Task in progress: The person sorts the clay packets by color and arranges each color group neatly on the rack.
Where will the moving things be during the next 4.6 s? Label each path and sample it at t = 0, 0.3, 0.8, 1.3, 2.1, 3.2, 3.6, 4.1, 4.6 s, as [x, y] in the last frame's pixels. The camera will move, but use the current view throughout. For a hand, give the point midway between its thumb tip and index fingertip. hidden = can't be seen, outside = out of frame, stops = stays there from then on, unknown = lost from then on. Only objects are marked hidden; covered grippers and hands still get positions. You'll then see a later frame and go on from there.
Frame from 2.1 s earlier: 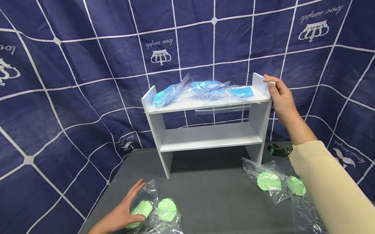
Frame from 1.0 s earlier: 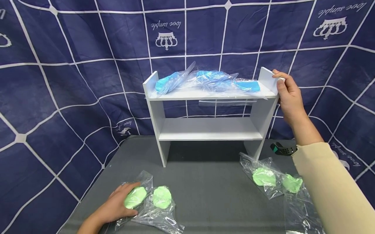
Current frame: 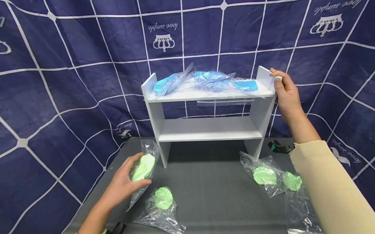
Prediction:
bagged green clay packet: [144, 168] [151, 159] [168, 138] [173, 122] [176, 131] stops
left hand: [143, 169] [150, 161] [167, 138] [171, 120] [172, 126] [153, 172] [156, 192] [160, 203] [162, 203]

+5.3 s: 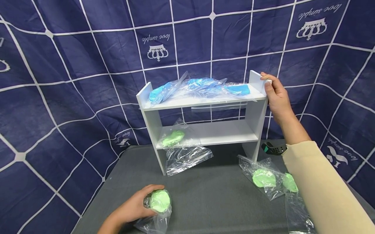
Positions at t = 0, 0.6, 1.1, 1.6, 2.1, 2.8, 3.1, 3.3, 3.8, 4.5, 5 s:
bagged green clay packet: [159, 201] [159, 192] [160, 157] [178, 130] [189, 124] [193, 132] stops
left hand: [158, 204] [155, 194] [154, 157] [175, 130] [187, 121] [183, 123] [177, 126] [173, 125] [154, 102] [145, 85] [146, 87]

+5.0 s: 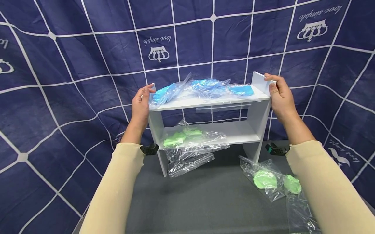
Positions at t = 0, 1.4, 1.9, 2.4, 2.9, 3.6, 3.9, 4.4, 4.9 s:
bagged green clay packet: [265, 180] [265, 180] [265, 180] [265, 180] [264, 180] [264, 181] [264, 180] [261, 174] [258, 160]
right hand: [268, 79] [270, 114] [268, 145] [260, 173] [260, 180] [261, 181] [261, 181] [260, 175] [258, 163]

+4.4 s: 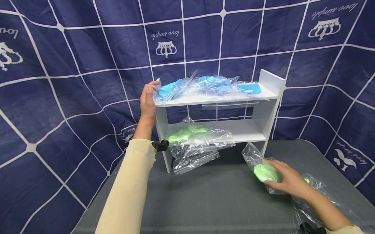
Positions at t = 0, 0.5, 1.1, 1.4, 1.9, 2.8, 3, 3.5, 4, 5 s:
bagged green clay packet: [266, 173] [264, 159] [249, 129] [245, 123] [242, 129] stops
right hand: [265, 174] [265, 162] [248, 128] [244, 122] [243, 121] [262, 132] [274, 137] [295, 158] [297, 173] [299, 186]

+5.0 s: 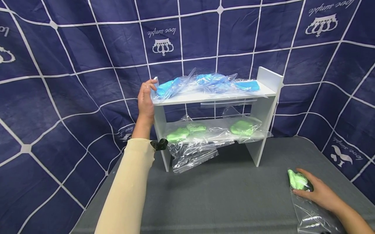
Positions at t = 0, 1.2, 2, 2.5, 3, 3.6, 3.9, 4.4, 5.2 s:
bagged green clay packet: [298, 181] [295, 178] [274, 153] [250, 133] [230, 119] [219, 122] stops
right hand: [297, 182] [291, 180] [272, 155] [246, 134] [224, 120] [214, 113] [219, 113] [231, 119] [271, 134]

